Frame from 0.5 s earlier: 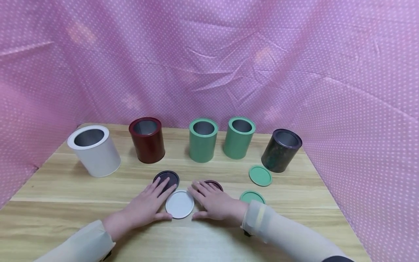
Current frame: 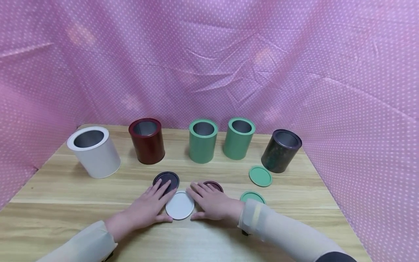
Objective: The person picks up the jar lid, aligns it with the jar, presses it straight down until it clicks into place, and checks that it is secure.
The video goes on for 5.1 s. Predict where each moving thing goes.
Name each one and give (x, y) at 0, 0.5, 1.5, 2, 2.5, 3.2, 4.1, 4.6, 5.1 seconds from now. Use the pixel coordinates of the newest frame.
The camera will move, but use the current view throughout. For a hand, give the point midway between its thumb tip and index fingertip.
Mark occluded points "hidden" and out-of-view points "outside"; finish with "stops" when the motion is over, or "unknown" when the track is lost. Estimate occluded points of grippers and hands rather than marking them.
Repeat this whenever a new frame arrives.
white round lid: (180, 205) (180, 205) (185, 214) (186, 213) (184, 203) (178, 194) (164, 189) (147, 183) (132, 169)
left hand: (173, 203) (173, 203) (178, 211) (178, 212) (177, 203) (169, 194) (155, 189) (137, 184) (124, 173)
right hand: (186, 202) (184, 202) (187, 210) (189, 210) (187, 203) (180, 193) (167, 186) (151, 180) (140, 167)

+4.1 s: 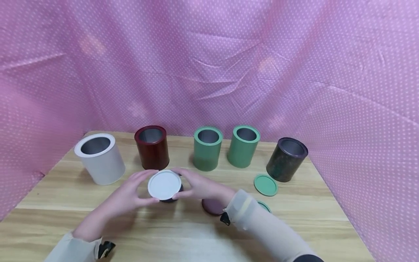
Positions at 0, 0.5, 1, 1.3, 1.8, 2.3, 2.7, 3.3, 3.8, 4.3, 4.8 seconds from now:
white round lid: (164, 185) (149, 179) (137, 166) (131, 158) (115, 150) (104, 146) (99, 140) (94, 135) (95, 135) (94, 136) (93, 140)
left hand: (157, 185) (141, 180) (129, 168) (122, 160) (107, 151) (93, 146) (88, 141) (84, 134) (85, 134) (85, 135) (84, 139)
right hand: (168, 183) (153, 177) (144, 163) (136, 157) (122, 148) (111, 144) (106, 139) (102, 133) (102, 132) (101, 134) (99, 138)

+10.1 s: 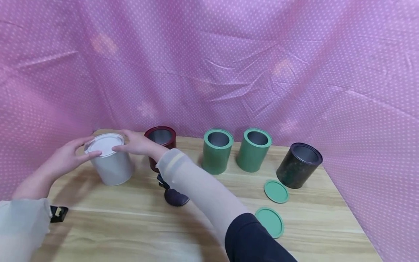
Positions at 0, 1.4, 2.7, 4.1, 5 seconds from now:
left hand: (95, 144) (149, 145) (206, 171) (221, 202) (215, 202)
right hand: (112, 140) (169, 143) (222, 178) (232, 206) (227, 205)

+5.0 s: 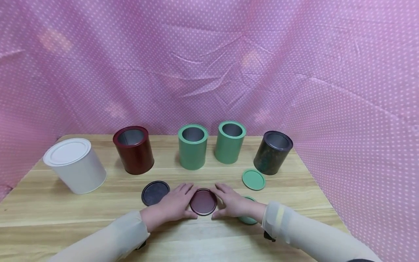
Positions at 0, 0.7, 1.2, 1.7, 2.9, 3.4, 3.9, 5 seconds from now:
dark red round lid: (203, 202) (205, 203) (204, 202) (204, 202) (199, 196) (200, 192) (201, 189) (191, 181)
left hand: (196, 201) (197, 202) (196, 202) (196, 202) (192, 196) (194, 193) (195, 189) (185, 180)
right hand: (208, 202) (208, 202) (208, 201) (208, 201) (203, 195) (204, 192) (203, 188) (195, 179)

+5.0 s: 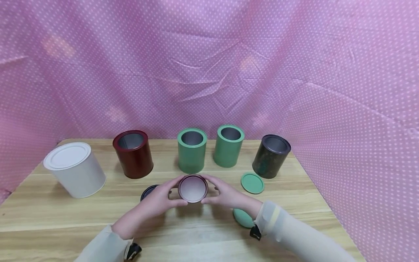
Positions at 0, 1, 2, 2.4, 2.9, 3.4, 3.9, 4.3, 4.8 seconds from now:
dark red round lid: (192, 188) (177, 178) (159, 160) (153, 155) (149, 148) (144, 143) (140, 139) (138, 137) (134, 137)
left hand: (186, 188) (168, 178) (149, 160) (143, 155) (139, 148) (133, 143) (129, 140) (128, 139) (125, 137)
right hand: (197, 186) (182, 176) (166, 158) (159, 153) (154, 146) (148, 142) (145, 139) (143, 137) (140, 134)

